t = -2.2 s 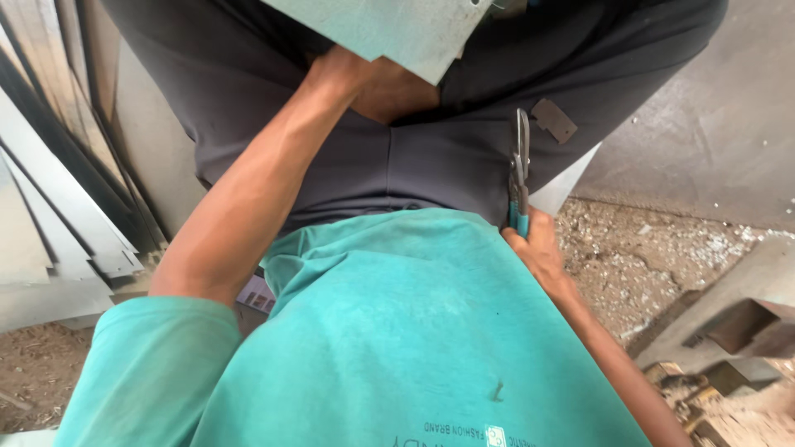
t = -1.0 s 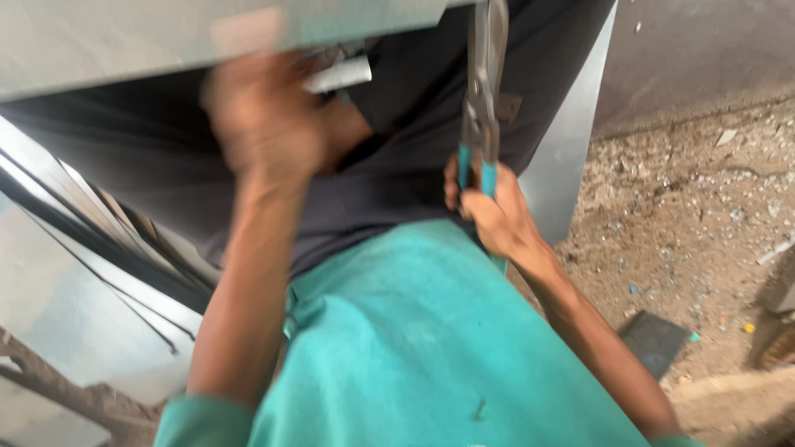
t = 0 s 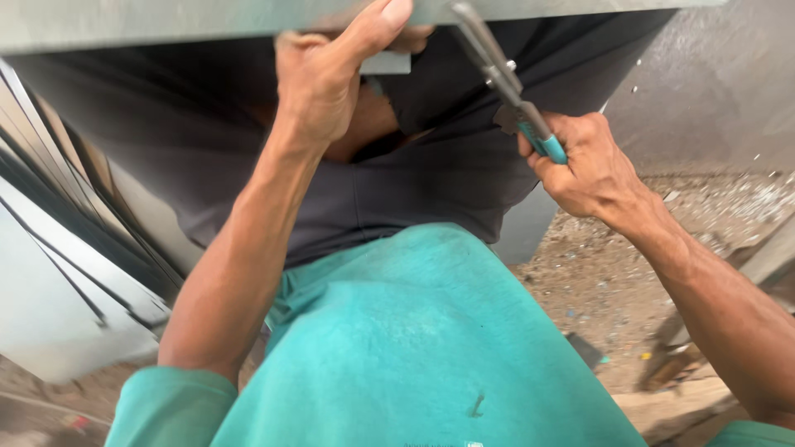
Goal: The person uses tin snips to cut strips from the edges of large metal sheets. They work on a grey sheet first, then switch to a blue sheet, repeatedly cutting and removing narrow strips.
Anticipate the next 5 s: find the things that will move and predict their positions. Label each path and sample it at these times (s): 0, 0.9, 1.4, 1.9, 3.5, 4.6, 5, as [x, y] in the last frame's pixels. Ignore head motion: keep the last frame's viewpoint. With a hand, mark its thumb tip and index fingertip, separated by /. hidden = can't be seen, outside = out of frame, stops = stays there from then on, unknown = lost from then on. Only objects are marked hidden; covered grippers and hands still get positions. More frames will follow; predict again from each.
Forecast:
tin snips with teal handles: [509, 87] [537, 83] [559, 121] [587, 113] [423, 63] [471, 212] [471, 212]
large grey metal sheet: [273, 16] outside outside outside [91, 96] [54, 94] [254, 41]
small dark notched metal gauge: [506, 119] [506, 119] [506, 119] [506, 119] [506, 119] [506, 119] [552, 87]
left hand: [402, 9]/[412, 16] outside [449, 67]/outside outside outside [279, 129]/[206, 80] [249, 121]/[239, 124]
right hand: [544, 164]/[530, 158] [529, 171]/[543, 167] [551, 187]/[548, 154] [511, 147]/[506, 127] [431, 133]/[441, 129] [491, 19]/outside [539, 84]/[553, 65]

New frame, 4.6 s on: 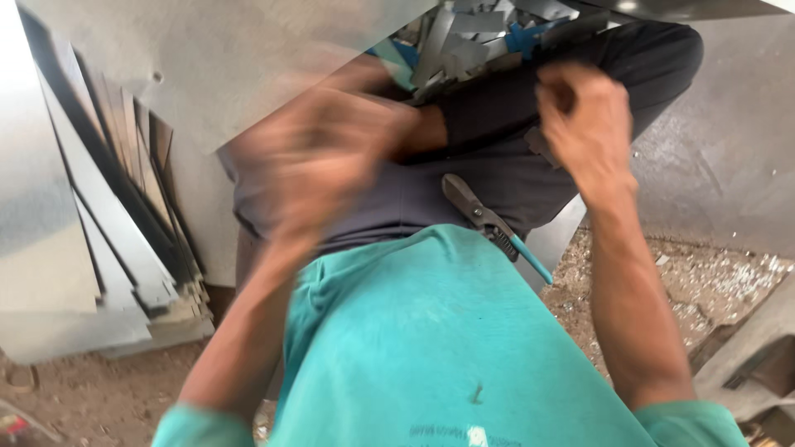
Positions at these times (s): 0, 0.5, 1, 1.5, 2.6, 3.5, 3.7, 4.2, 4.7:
tin snips with teal handles: [491, 227] [491, 227] [491, 227] [491, 227] [491, 227] [558, 232] [558, 213] [559, 214] [494, 188]
large grey metal sheet: [224, 56] [345, 63] [410, 53] [412, 31] [426, 80] [468, 18] [483, 26] [492, 47] [423, 15]
small dark notched metal gauge: [540, 143] [579, 134] hidden hidden hidden [565, 169] stops
left hand: [375, 118]/[327, 72] [323, 124]/[313, 126] [488, 107]/[459, 157] [490, 117]/[456, 165] [506, 118]/[475, 163] [609, 133]/[603, 136] [609, 137]/[600, 132] [653, 142]/[647, 143] [310, 17]/[310, 28]
right hand: [531, 79]/[538, 59] [564, 131]/[576, 120] [599, 96]/[586, 106] [580, 189]/[560, 192] unknown

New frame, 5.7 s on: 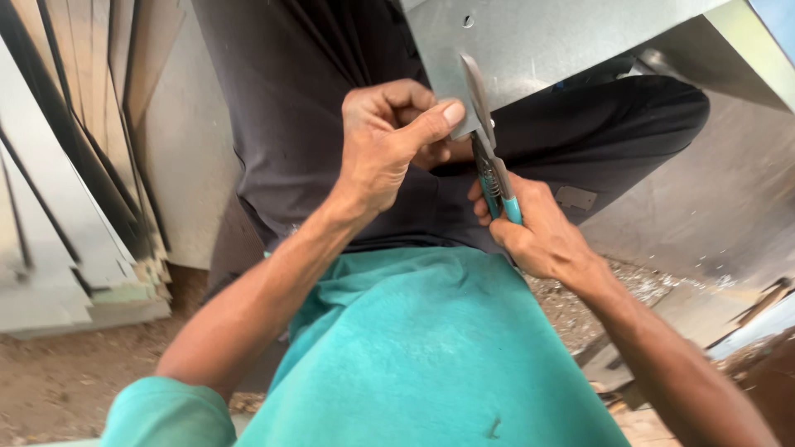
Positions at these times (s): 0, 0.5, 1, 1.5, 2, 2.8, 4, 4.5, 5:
tin snips with teal handles: [489, 149] [483, 129] [471, 185] [514, 199] [527, 194] [518, 199] [499, 73] [563, 197] [546, 212]
large grey metal sheet: [547, 43] [511, 28] outside outside outside outside outside [552, 39] [577, 90]
left hand: [451, 109]/[441, 126] [455, 127]/[442, 141] [372, 86]/[339, 56] [491, 132]/[490, 105] [516, 143]/[523, 109] [476, 125]/[449, 126] [362, 34]/[362, 35] [554, 113]/[546, 119] [575, 167]/[570, 154]
right hand: [501, 222]/[486, 206] [498, 197]/[488, 191] [501, 240]/[498, 236] [494, 244]/[490, 246] [501, 239]/[492, 244] [501, 235]/[492, 233] [542, 125]/[527, 123] [525, 258]/[505, 216] [499, 255]/[499, 216]

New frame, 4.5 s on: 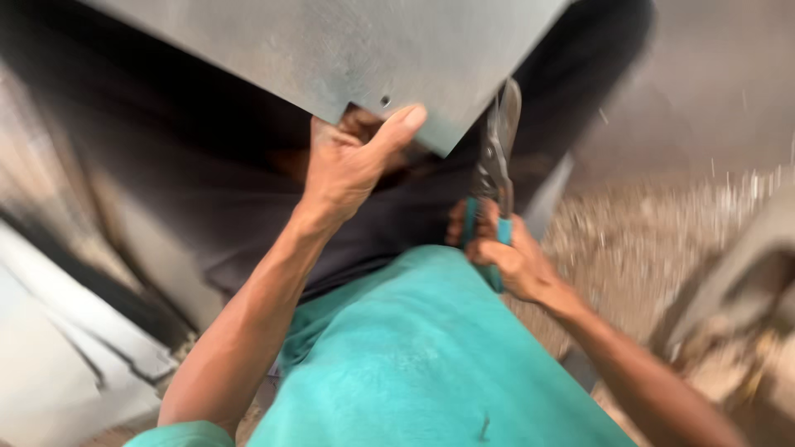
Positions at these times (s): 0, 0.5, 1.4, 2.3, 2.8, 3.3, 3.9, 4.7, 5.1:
tin snips with teal handles: [494, 180] [500, 194] [455, 167] [466, 187] [498, 217] stops
large grey metal sheet: [360, 56] [437, 78] [326, 63] outside outside outside hidden hidden hidden
left hand: [415, 116]/[417, 122] [503, 141]/[496, 128] [383, 126]/[379, 134] [400, 108]/[386, 109] [205, 103]/[217, 81] [220, 88]/[225, 93] unknown
right hand: [479, 256]/[452, 216] [465, 255]/[455, 215] [464, 218]/[456, 208] [489, 223]/[486, 203] [359, 84]/[368, 90] [551, 142]/[551, 134] [653, 111]/[671, 85] outside [544, 115]/[555, 82]

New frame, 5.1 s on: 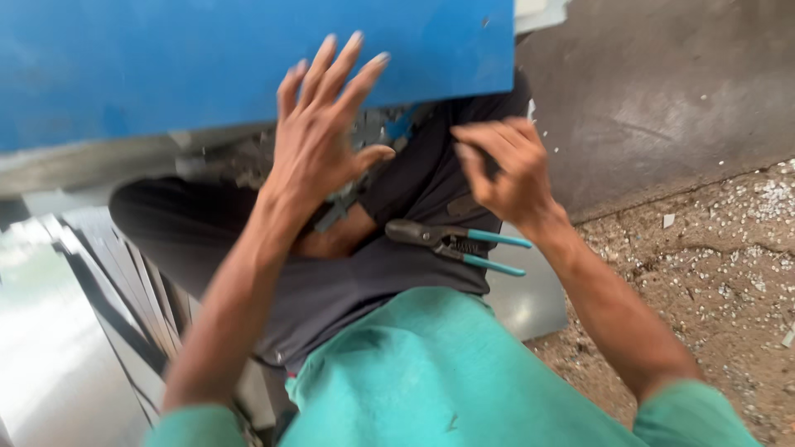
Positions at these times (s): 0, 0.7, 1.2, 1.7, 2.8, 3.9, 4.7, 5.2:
tin snips with teal handles: [452, 242] [452, 242] [452, 242] [452, 242] [452, 242] [437, 204] [423, 198] [472, 204]
large blue metal sheet: [236, 65] [266, 96] [287, 103] [289, 104] [318, 128] [275, 215] [278, 230] [321, 149]
small dark notched metal gauge: [462, 205] [517, 137] [518, 139] [519, 141] [493, 170] stops
left hand: [375, 150]/[371, 67] [374, 118]/[442, 88] [386, 126]/[446, 92] [390, 129]/[448, 92] [447, 169]/[443, 146] [317, 243]/[315, 232] [314, 248]/[308, 242] [398, 160]/[404, 159]
right hand: [460, 155]/[457, 130] [510, 155]/[518, 141] [529, 93]/[530, 88] [520, 152]/[525, 143] [501, 227]/[511, 197] [506, 259]/[464, 238] [477, 229]/[468, 226] [464, 273]/[442, 249]

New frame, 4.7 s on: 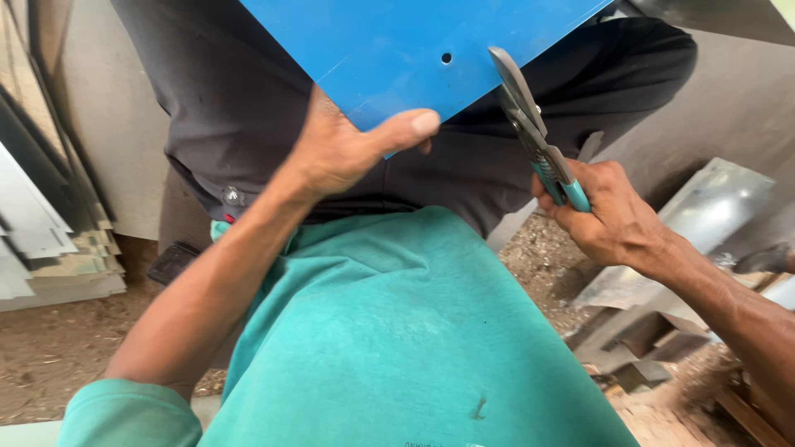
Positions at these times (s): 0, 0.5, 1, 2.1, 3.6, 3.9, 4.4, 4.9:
tin snips with teal handles: [539, 137] [576, 175] [531, 169] [589, 134] [549, 124] [548, 188] [555, 183] [547, 166]
large blue metal sheet: [410, 56] outside [571, 16] [543, 5] outside outside [547, 64] [527, 71]
left hand: [422, 114]/[412, 95] [581, 83]/[574, 83] [599, 102]/[594, 96] [565, 118]/[556, 120] [646, 74]/[641, 72] [626, 77]/[611, 87] [505, 129]/[499, 75] [498, 126]/[491, 82]
right hand: [560, 208]/[547, 195] [517, 239]/[498, 194] [475, 232]/[475, 175] [532, 175]/[503, 176] [479, 154]/[475, 142] [494, 240]/[489, 209] [579, 251]/[545, 200] [580, 240]/[561, 214]

